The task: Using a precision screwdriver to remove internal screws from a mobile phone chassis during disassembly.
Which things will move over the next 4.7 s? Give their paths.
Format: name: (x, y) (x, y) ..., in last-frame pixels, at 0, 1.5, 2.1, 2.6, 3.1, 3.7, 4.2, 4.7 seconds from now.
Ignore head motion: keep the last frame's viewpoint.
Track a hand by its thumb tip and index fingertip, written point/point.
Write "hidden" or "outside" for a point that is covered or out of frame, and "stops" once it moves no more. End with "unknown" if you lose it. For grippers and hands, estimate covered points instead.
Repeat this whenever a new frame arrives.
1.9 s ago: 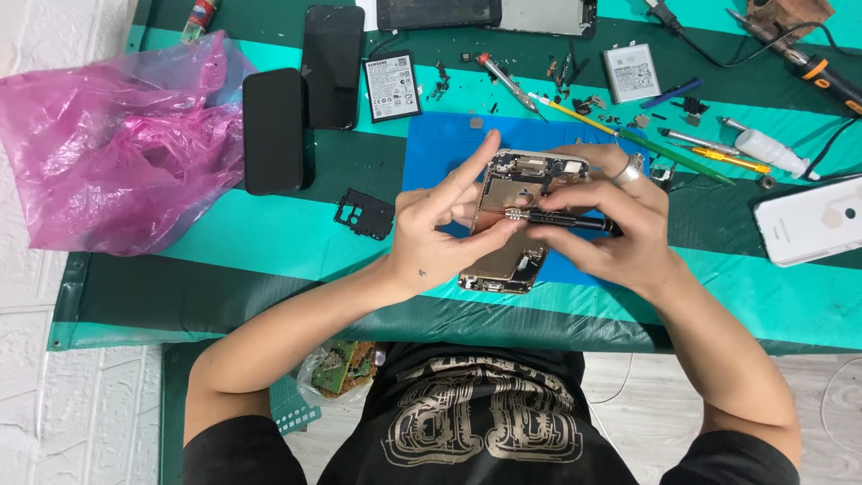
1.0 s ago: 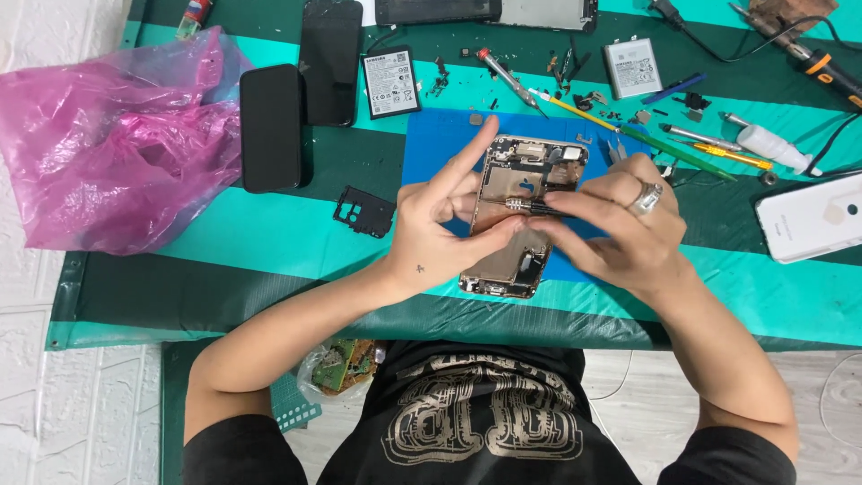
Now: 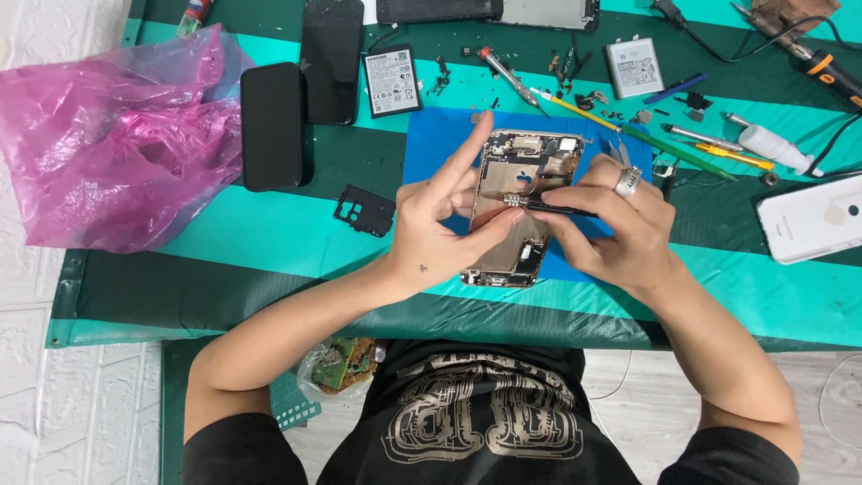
open phone chassis: (520, 207) (524, 206) (523, 205) (522, 203) (523, 205) (522, 204) (522, 203) (498, 222)
black precision screwdriver: (547, 205) (549, 202) (550, 201) (548, 202) (550, 204) (549, 199) (553, 198) (580, 150)
left hand: (517, 210)/(479, 127) (511, 205)/(479, 129) (510, 203)/(480, 129) (509, 201)/(476, 128) (513, 205)/(481, 131) (512, 202)/(480, 125) (511, 202)/(481, 122) (501, 210)/(505, 152)
right hand: (537, 214)/(547, 199) (537, 213)/(546, 190) (529, 225)/(554, 182) (528, 221)/(547, 189) (532, 216)/(549, 198) (530, 212)/(544, 192) (534, 209)/(550, 190) (562, 150)/(574, 139)

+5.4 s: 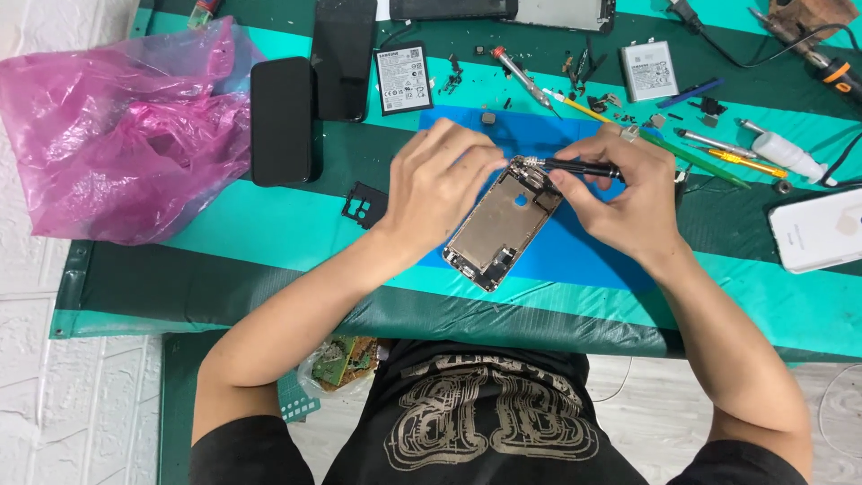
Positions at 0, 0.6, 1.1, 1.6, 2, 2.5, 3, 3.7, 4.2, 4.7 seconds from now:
black precision screwdriver: (564, 166) (571, 152) (567, 154) (565, 156) (556, 132) (519, 104) (518, 108) (525, 120) stops
left hand: (502, 158)/(501, 160) (463, 111)/(466, 107) (436, 104)/(460, 111) (444, 106)/(466, 102) (435, 107)/(462, 103) (436, 109)/(463, 103) (448, 112)/(467, 100) (492, 126)/(492, 109) (496, 127)/(490, 118) (496, 128)/(490, 120)
right hand: (550, 168)/(557, 158) (564, 153)/(569, 144) (557, 156)/(563, 144) (557, 159)/(561, 147) (559, 141)/(551, 129) (518, 107)/(513, 93) (521, 110)/(515, 101) (524, 125)/(519, 113) (524, 132)/(519, 119) (530, 110)/(514, 125)

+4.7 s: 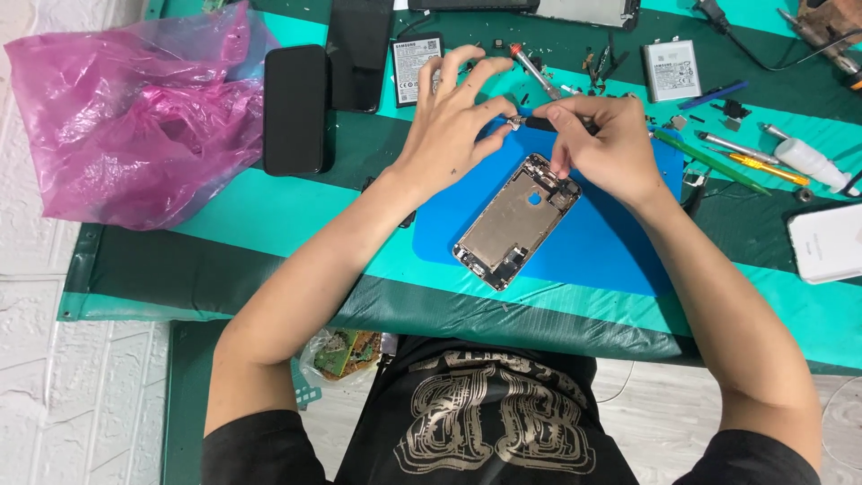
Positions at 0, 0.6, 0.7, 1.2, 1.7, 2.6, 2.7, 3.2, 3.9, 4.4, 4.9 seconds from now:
black precision screwdriver: (543, 124) (544, 125) (547, 125) (543, 128) (543, 127) (551, 106) (545, 112) (534, 118) (576, 128) (595, 160) (597, 165)
left hand: (513, 125)/(507, 117) (512, 124)/(505, 118) (514, 123)/(506, 120) (509, 124)/(503, 118) (511, 126)/(504, 120) (497, 129)/(485, 91) (497, 129)/(484, 89) (499, 130)/(485, 92) (524, 145)/(503, 107) (541, 161)/(521, 148) (534, 155)/(523, 155)
right hand: (550, 107)/(532, 122) (554, 104)/(531, 120) (558, 101)/(534, 122) (538, 129)/(546, 125) (545, 124)/(549, 140) (535, 108)/(542, 95) (530, 114)/(537, 99) (522, 121)/(527, 106) (560, 132)/(565, 122) (583, 166)/(585, 149) (586, 167)/(587, 156)

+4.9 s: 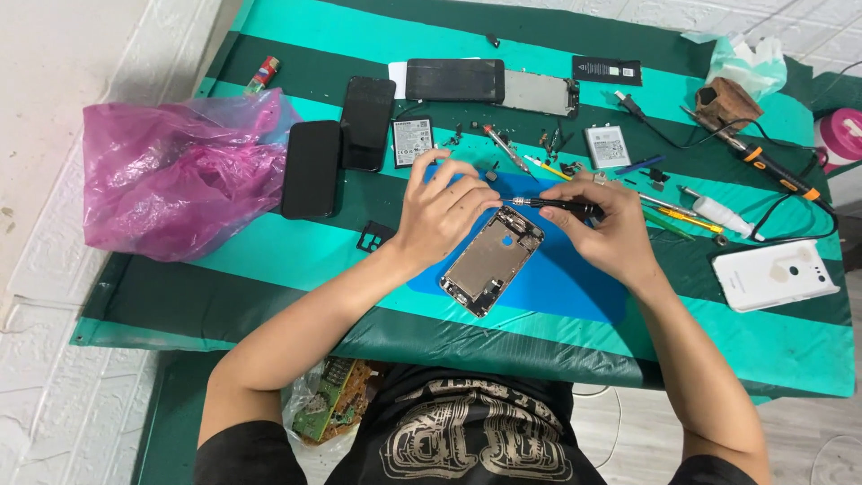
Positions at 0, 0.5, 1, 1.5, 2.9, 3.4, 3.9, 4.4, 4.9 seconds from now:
open phone chassis: (493, 261) (493, 261) (493, 261) (493, 261) (493, 261) (492, 259) (490, 251) (500, 224) (497, 217)
black precision screwdriver: (550, 203) (550, 203) (537, 209) (528, 216) (558, 202) (586, 183) (580, 187) (579, 193) (547, 198)
left hand: (503, 195)/(494, 196) (502, 197)/(493, 199) (491, 194)/(482, 199) (488, 199)/(480, 206) (498, 204)/(511, 184) (488, 219)/(490, 203) (486, 225)/(490, 200) (485, 198)/(490, 178) (475, 198)/(486, 175)
right hand: (542, 205)/(542, 197) (541, 205)/(538, 194) (530, 211)/(528, 200) (524, 219)/(521, 208) (544, 201)/(542, 196) (577, 182)/(575, 175) (574, 185)/(569, 182) (570, 193)/(568, 188) (545, 197)/(541, 187)

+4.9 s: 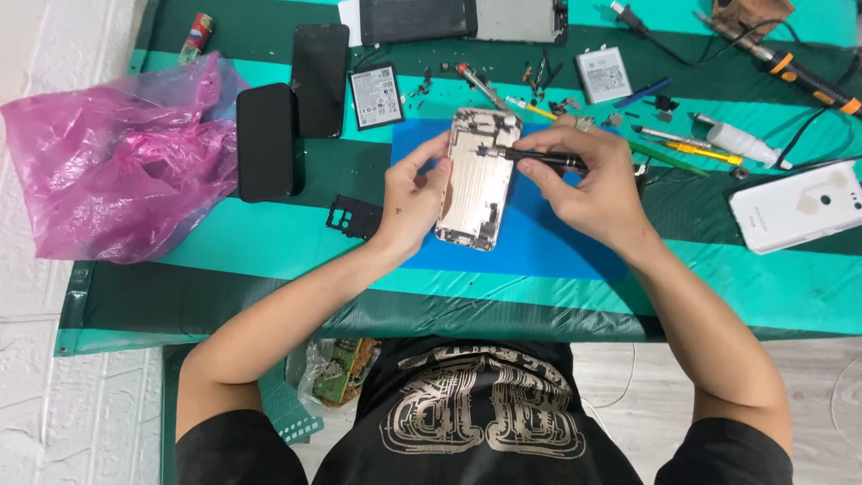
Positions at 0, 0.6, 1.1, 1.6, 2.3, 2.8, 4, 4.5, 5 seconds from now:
open phone chassis: (478, 179) (481, 160) (488, 166) stops
left hand: (450, 161)/(460, 133) (449, 167)/(429, 115) (455, 176)/(439, 124) (460, 178)/(446, 127) (461, 178)/(446, 126) (461, 179)/(447, 127) (456, 179)/(447, 122) (460, 178)/(444, 119) (458, 171)/(457, 151)
right hand: (524, 155)/(518, 144) (515, 164)/(522, 145) (510, 175)/(514, 156) (508, 176)/(510, 157) (508, 177)/(509, 157) (508, 177)/(510, 158) (518, 170)/(513, 154) (516, 170)/(512, 156) (513, 165)/(513, 157)

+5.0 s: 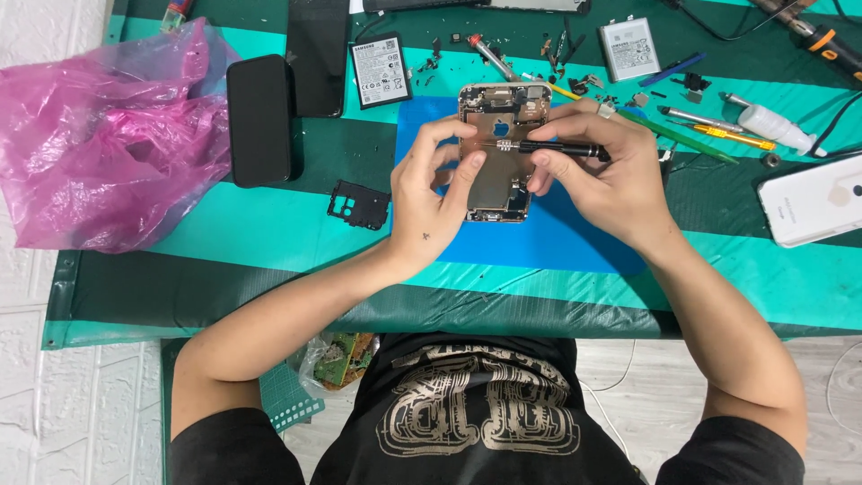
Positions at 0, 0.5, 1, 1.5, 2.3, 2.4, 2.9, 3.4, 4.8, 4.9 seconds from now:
open phone chassis: (500, 152) (501, 155) (504, 157) (508, 157) (505, 158) (506, 157) (503, 159) (503, 159) (504, 169) (505, 170)
left hand: (471, 156)/(471, 133) (464, 150)/(469, 147) (479, 152)/(485, 155) (481, 156)/(487, 159) (492, 168)/(480, 119) (492, 168)/(478, 108) (492, 168)/(470, 102) (493, 168)/(470, 93) (492, 177)/(472, 105) (492, 176)/(475, 107)

